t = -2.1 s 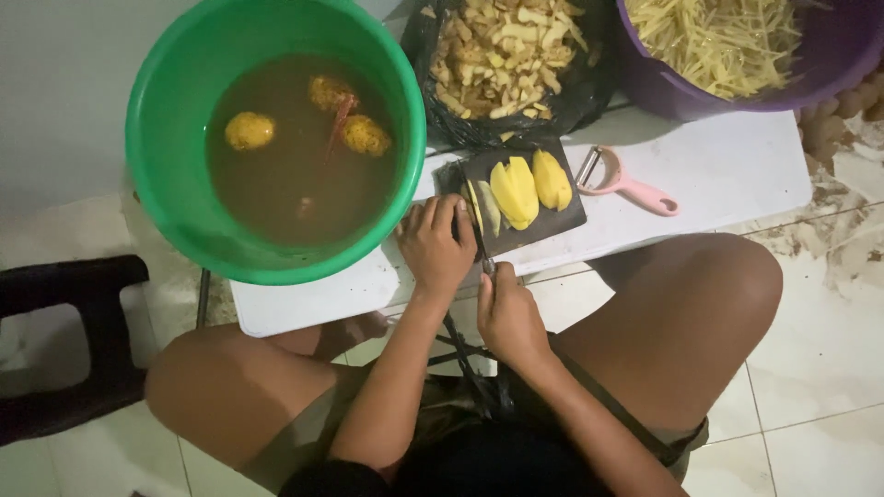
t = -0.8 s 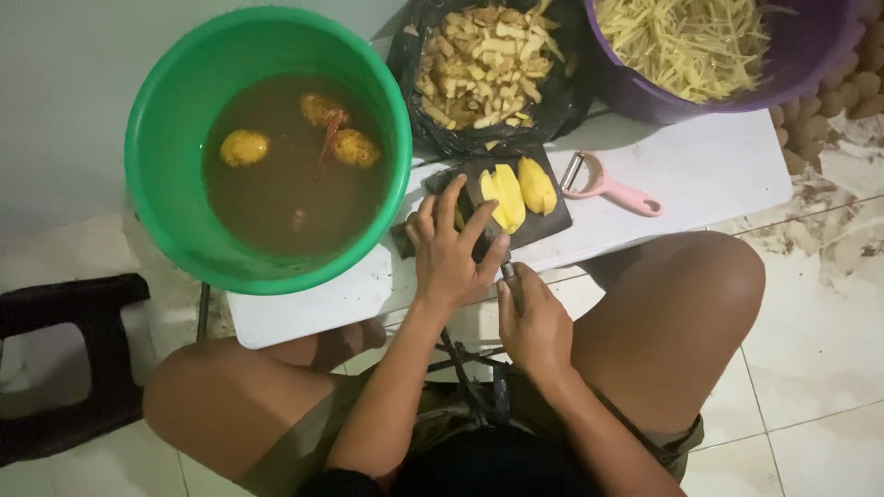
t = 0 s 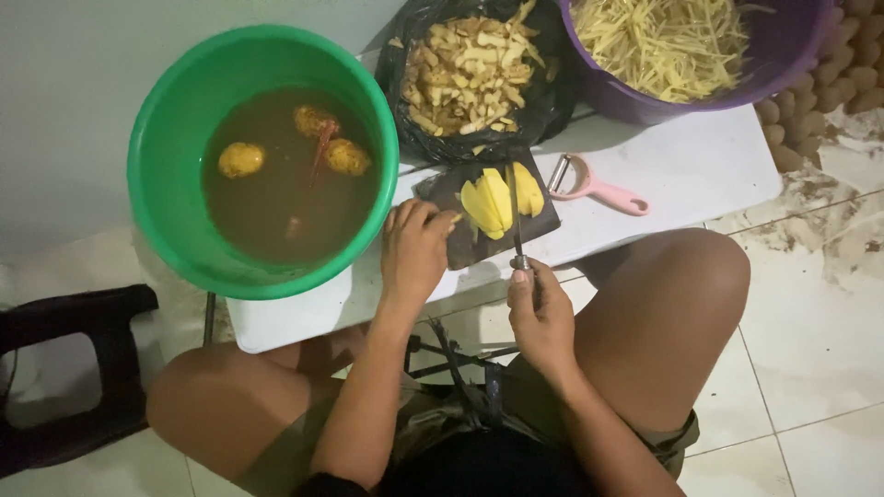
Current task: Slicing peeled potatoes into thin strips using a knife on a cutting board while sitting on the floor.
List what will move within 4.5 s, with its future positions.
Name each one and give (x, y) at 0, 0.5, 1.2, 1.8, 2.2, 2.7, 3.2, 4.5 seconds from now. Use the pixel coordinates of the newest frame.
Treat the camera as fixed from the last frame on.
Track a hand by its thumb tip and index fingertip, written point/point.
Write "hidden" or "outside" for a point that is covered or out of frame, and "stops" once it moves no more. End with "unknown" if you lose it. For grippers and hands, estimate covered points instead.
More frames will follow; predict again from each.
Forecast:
kitchen knife: (518, 242) (472, 262) (468, 263) (465, 265) (464, 266) (464, 265) (463, 263) (470, 264)
left hand: (450, 225)/(454, 219) (439, 224)/(436, 225) (436, 224)/(435, 226) (433, 223)/(434, 222) (432, 225)/(431, 223) (431, 228)/(430, 222) (431, 222)/(433, 221) (431, 231)/(435, 225)
right hand: (524, 276)/(514, 266) (484, 297)/(482, 288) (478, 297)/(474, 291) (475, 302)/(474, 294) (472, 304)/(473, 299) (473, 301)/(472, 295) (472, 298)/(477, 296) (483, 299)/(483, 308)

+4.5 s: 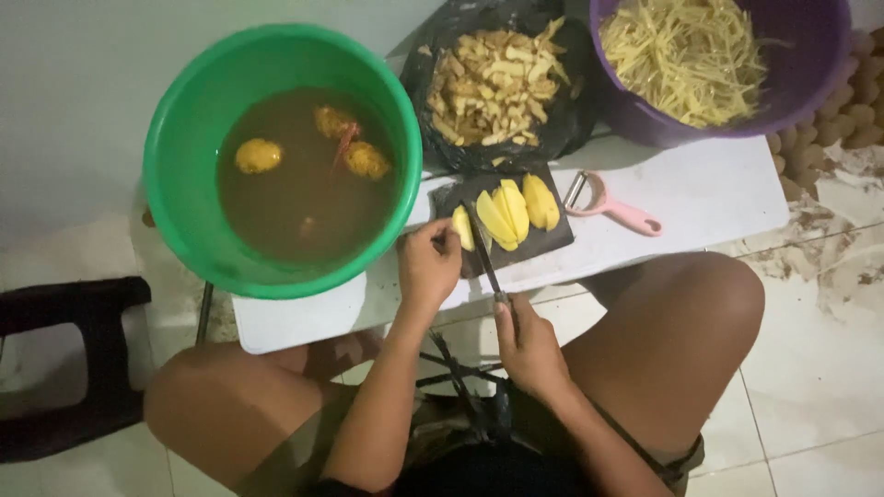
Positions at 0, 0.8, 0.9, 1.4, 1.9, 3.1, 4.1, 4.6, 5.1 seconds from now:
kitchen knife: (489, 269) (494, 262) (497, 258) (504, 263) (508, 264) (590, 243) (577, 234) (576, 232) (570, 231)
small peeled potato piece: (463, 228) (484, 205) (484, 205) (484, 205) (484, 205) hidden hidden hidden hidden
pile of potato slices: (503, 214) (503, 214) (503, 214) (503, 214) (503, 214) (517, 209) (520, 205) (522, 210) (509, 208)
left hand: (451, 234)/(454, 228) (460, 227)/(441, 201) (463, 229)/(444, 199) (496, 231)/(492, 217) (512, 236)/(506, 206) (512, 228)/(526, 181) (509, 199)/(518, 175) (508, 203)/(523, 180) (469, 179)/(473, 171)
right hand: (501, 305)/(499, 314) (499, 308)/(508, 283) (503, 305)/(511, 279) (509, 310)/(516, 277) (515, 313)/(520, 286) (582, 289)/(578, 266) (575, 280)/(570, 255) stops

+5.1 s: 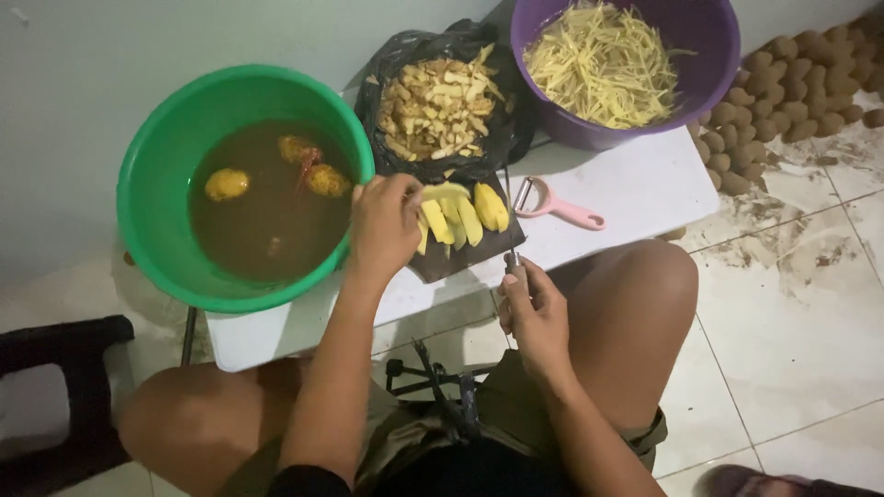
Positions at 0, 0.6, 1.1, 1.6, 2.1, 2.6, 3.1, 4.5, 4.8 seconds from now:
kitchen knife: (511, 237) (440, 277) (507, 242) (525, 235) (531, 233) (538, 233) (543, 232) (443, 276) (465, 270)
pile of potato slices: (449, 220) (449, 220) (457, 218) (470, 213) (444, 216) (444, 216) (444, 216) (444, 216) (467, 213)
peeled potato half: (490, 207) (490, 207) (490, 207) (490, 207) (507, 212) (517, 207) hidden (387, 243) (385, 243)
left hand: (417, 199)/(420, 192) (403, 232)/(404, 223) (439, 219)/(437, 209) (469, 210)/(453, 176) (510, 232)/(508, 198) (522, 222)/(516, 202) (522, 206)/(523, 196) (383, 241)/(393, 228) (381, 242)/(388, 229)
right hand: (514, 278)/(512, 258) (456, 305)/(459, 292) (515, 277)/(508, 268) (533, 272)/(520, 263) (539, 273)/(525, 260) (545, 274)/(528, 263) (549, 270)/(531, 260) (458, 305)/(459, 297) (475, 303)/(477, 296)

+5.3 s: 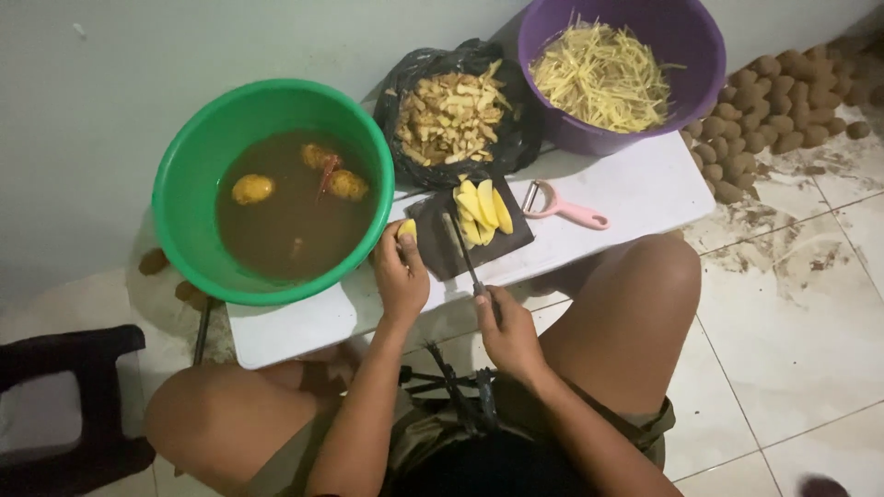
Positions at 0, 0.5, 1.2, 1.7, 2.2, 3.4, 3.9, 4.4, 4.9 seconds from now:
kitchen knife: (470, 266) (479, 278) (479, 271) (455, 277) (451, 278) (453, 279) (451, 278) stops
peeled potato half: (406, 232) (411, 233) (421, 238) (431, 240) stops
left hand: (407, 234)/(409, 222) (408, 232)/(411, 224) (418, 232)/(415, 216) (422, 240)/(422, 231) (422, 231)/(423, 230) (428, 237)/(424, 232) (424, 233)/(424, 231) stops
right hand: (482, 299)/(483, 291) (491, 310)/(494, 322) (492, 302)/(484, 294) (470, 310)/(466, 300) (462, 310)/(462, 299) (462, 313)/(466, 299) (460, 306)/(464, 300) (456, 303)/(458, 296) (451, 307)/(453, 299)

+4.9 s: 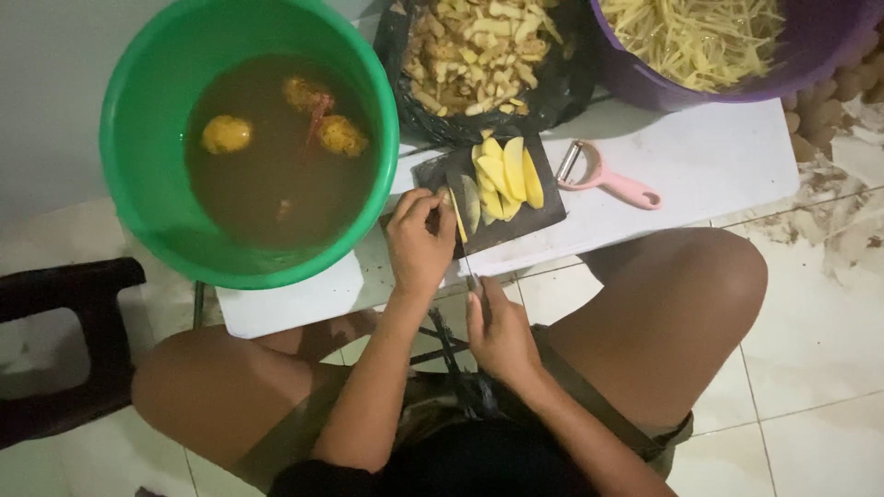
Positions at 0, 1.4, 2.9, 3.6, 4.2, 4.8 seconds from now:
kitchen knife: (467, 261) (466, 258) (493, 259) (465, 258) stops
left hand: (440, 200)/(442, 203) (441, 203)/(442, 203) (509, 229)/(490, 196) (434, 200)/(436, 195) stops
right hand: (471, 297)/(474, 283) (472, 296)/(478, 276) (491, 288)/(501, 264) (473, 296)/(472, 285) stops

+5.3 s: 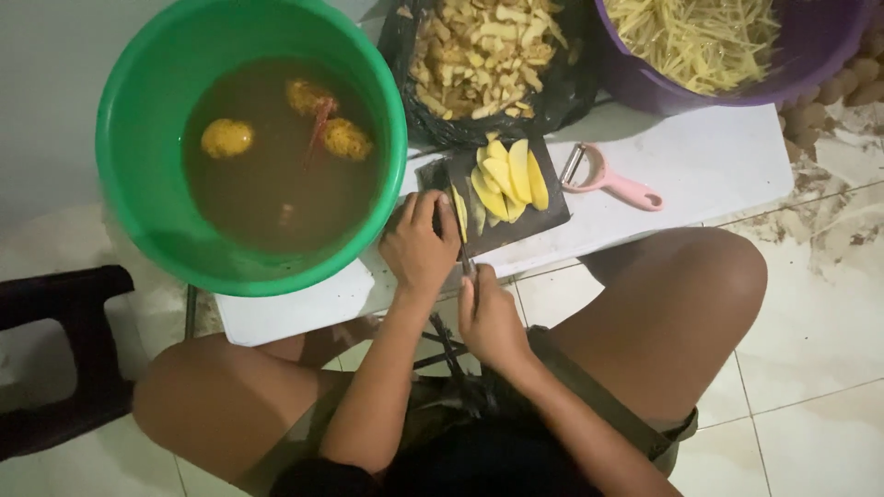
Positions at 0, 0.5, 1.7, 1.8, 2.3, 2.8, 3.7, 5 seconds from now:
right hand: (467, 281)/(471, 275) (474, 305)/(478, 299) (472, 299)/(474, 290) (472, 299)/(474, 289) (473, 303)/(474, 288) (472, 302)/(472, 289) (470, 296)/(471, 288) (482, 299)/(486, 287)

